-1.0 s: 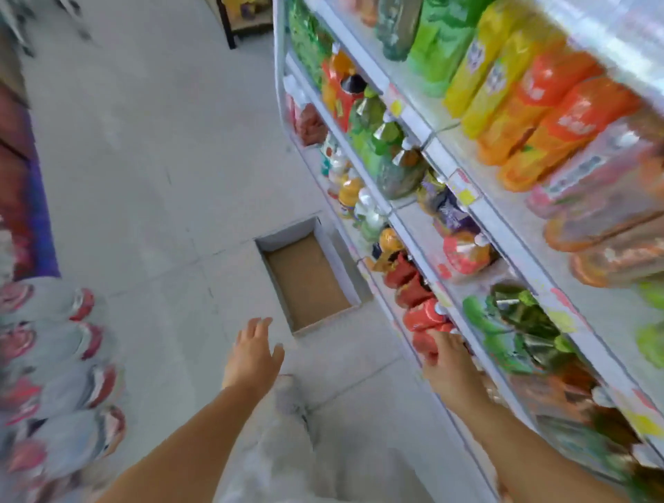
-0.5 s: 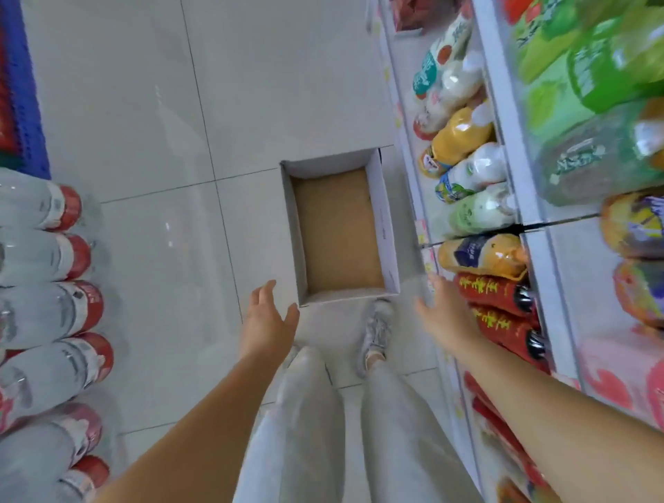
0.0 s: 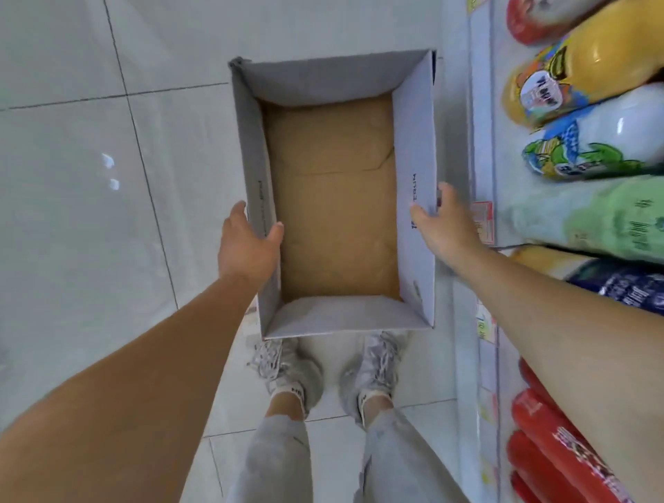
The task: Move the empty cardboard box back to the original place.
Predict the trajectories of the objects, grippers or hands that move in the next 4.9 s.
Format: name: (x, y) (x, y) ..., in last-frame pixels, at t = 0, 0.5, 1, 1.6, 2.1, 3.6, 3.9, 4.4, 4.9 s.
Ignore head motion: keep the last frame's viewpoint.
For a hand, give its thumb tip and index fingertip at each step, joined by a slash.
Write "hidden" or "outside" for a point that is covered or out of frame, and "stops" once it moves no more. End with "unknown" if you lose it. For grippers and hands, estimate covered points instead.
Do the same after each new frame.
empty white cardboard box: (335, 197) (332, 197) (326, 183) (73, 85) hidden outside outside outside outside
left hand: (281, 219)/(244, 200) (259, 211)/(253, 208) (214, 207)/(213, 205) unknown
right hand: (407, 202)/(431, 186) (421, 200)/(422, 190) (431, 195)/(428, 190) unknown

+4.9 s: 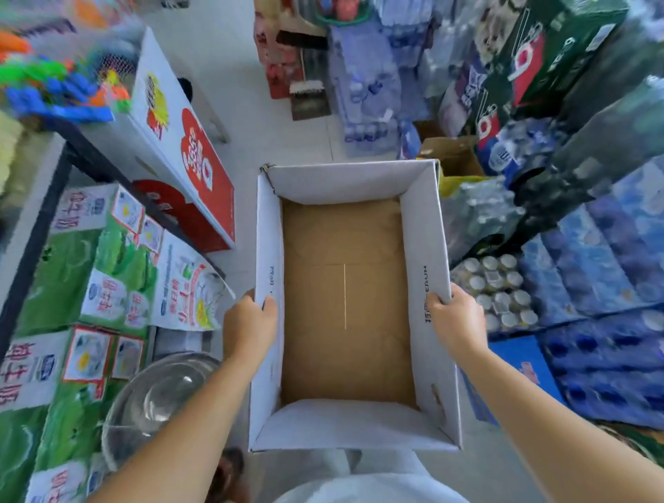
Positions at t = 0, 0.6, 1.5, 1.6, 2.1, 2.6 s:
empty white cardboard box: (351, 303) (326, 108) (347, 1) (352, 3) (369, 18) (378, 21)
left hand: (267, 294)/(261, 304) (273, 94)/(270, 105) outside outside outside/(355, 2) (370, 1)/(368, 6)
right hand: (438, 300)/(432, 308) (383, 106)/(379, 111) (379, 14)/(378, 16) (382, 17)/(380, 18) (388, 32)/(392, 40) (387, 35)/(392, 44)

